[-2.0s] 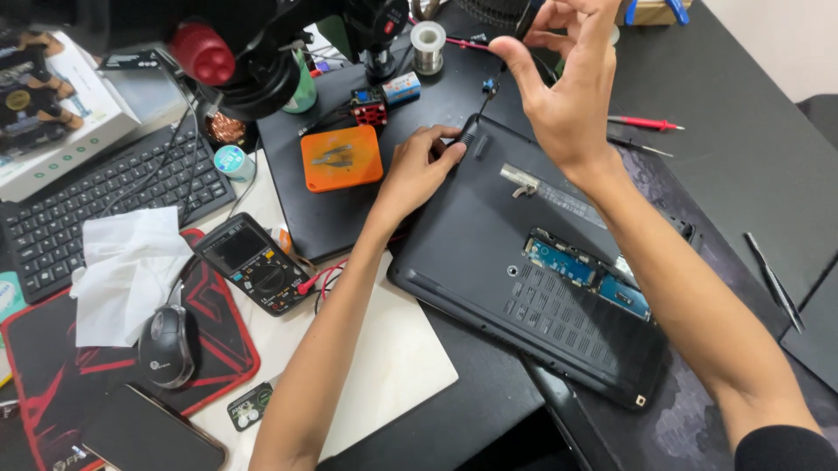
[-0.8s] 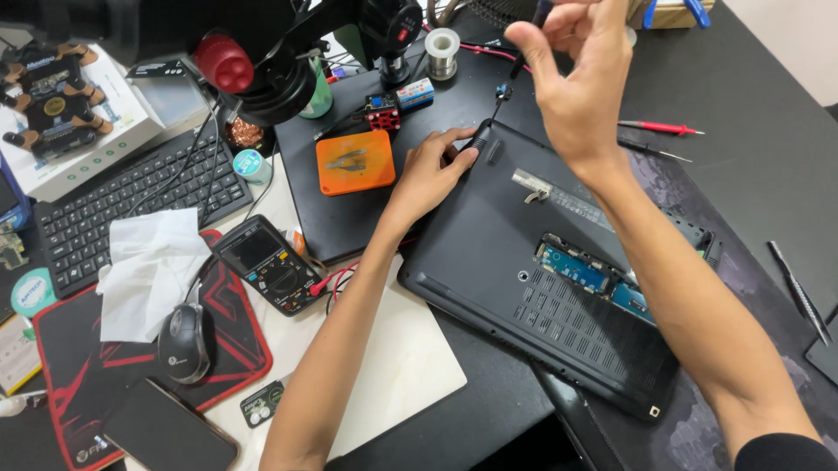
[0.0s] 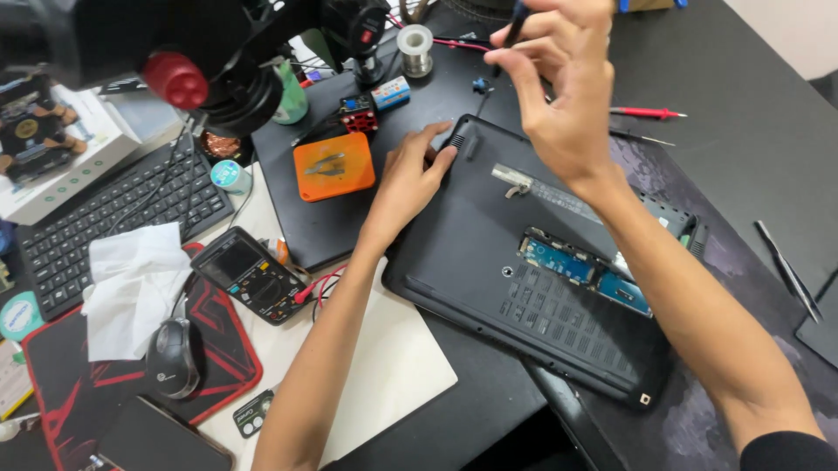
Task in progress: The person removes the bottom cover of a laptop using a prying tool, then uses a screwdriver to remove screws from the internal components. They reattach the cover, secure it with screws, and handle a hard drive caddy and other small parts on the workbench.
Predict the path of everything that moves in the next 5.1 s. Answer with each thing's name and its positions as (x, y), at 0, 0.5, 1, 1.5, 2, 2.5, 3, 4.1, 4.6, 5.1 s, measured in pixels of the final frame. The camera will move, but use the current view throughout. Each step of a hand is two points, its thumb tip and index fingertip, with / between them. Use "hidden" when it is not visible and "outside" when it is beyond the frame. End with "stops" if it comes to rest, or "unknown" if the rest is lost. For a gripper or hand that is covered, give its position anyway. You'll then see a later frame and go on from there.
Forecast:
black screwdriver with blue cap: (504, 50) (600, 140) (655, 190) (649, 211) (690, 173) (674, 184) (644, 185) (648, 146) (695, 156) (681, 173)
small silver metal bracket: (517, 191) (533, 192) (553, 194) (559, 203) (548, 190) (555, 202) hidden hidden hidden hidden
left hand: (456, 152)/(452, 125) (509, 198)/(508, 187) (547, 198)/(550, 184) (549, 212)/(556, 197) (545, 195)/(545, 213) (552, 202)/(551, 215) (501, 191)/(489, 193) (539, 189)/(537, 178) (528, 179)/(522, 169) (525, 184)/(522, 171)
right hand: (508, 56)/(540, 12) (601, 146)/(595, 98) (591, 205)/(590, 177) (600, 208)/(601, 188) (630, 170)/(624, 157) (611, 192)/(611, 169) (586, 194)/(591, 181) (636, 172)/(627, 127) (714, 147)/(760, 145) (685, 166)/(748, 163)

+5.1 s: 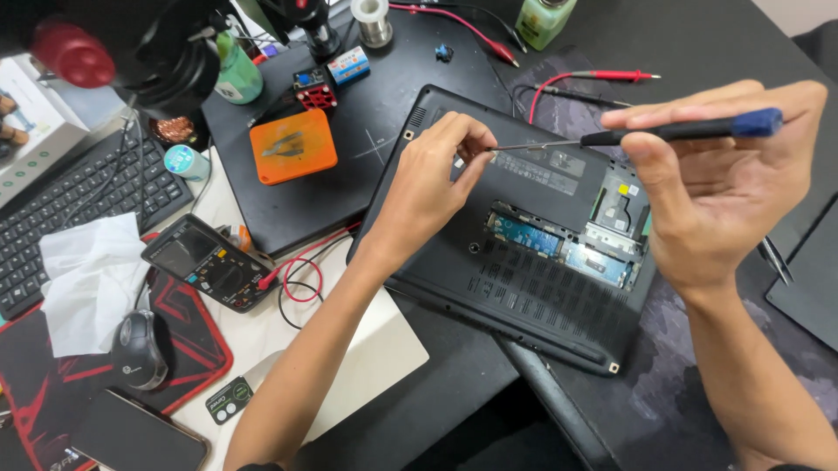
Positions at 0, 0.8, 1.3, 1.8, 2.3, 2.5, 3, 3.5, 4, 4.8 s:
black laptop: (505, 229) (512, 222) (513, 222) (510, 226) (510, 226) (510, 226) (510, 226) (534, 220) (534, 229) (534, 229)
black screwdriver with blue cap: (638, 136) (538, 229) (512, 227) (508, 243) (515, 239) (517, 236) (496, 219) (731, 163) (700, 224) (702, 226)
small silver metal bracket: hidden (467, 158) (467, 158) (467, 158) (467, 158) (467, 158) (467, 158) (467, 158) (485, 159) (623, 188)
left hand: (487, 157)/(484, 143) (442, 193)/(414, 121) (455, 225)/(423, 107) (470, 228)/(427, 112) (469, 230)/(428, 117) (470, 229)/(427, 117) (465, 227)/(429, 120) (474, 224)/(438, 122) (492, 166)/(485, 158) (694, 257)/(731, 210)
right hand: (641, 128)/(705, 121) (544, 238)/(600, 214) (519, 242)/(554, 219) (506, 262)/(535, 237) (515, 255)/(558, 224) (532, 240)/(547, 223) (487, 239)/(516, 200) (710, 152)/(722, 123) (696, 216)/(701, 198) (746, 218)/(744, 211)

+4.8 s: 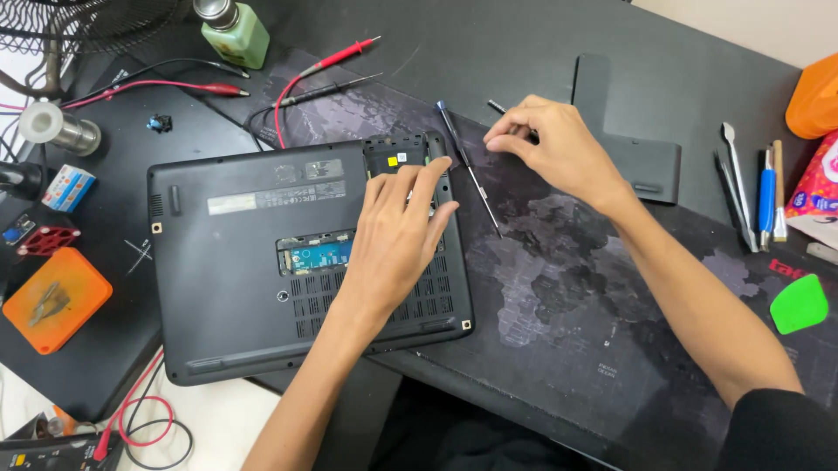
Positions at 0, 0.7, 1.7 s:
small silver metal bracket: (372, 176) (502, 141) hidden
black L-shaped laptop cover panel: (626, 150) (605, 145) (362, 226)
left hand: (453, 207)/(445, 157) (475, 220)/(474, 184) (346, 242)/(352, 229)
right hand: (491, 144)/(490, 138) (566, 114)/(613, 62) (555, 95)/(541, 73)

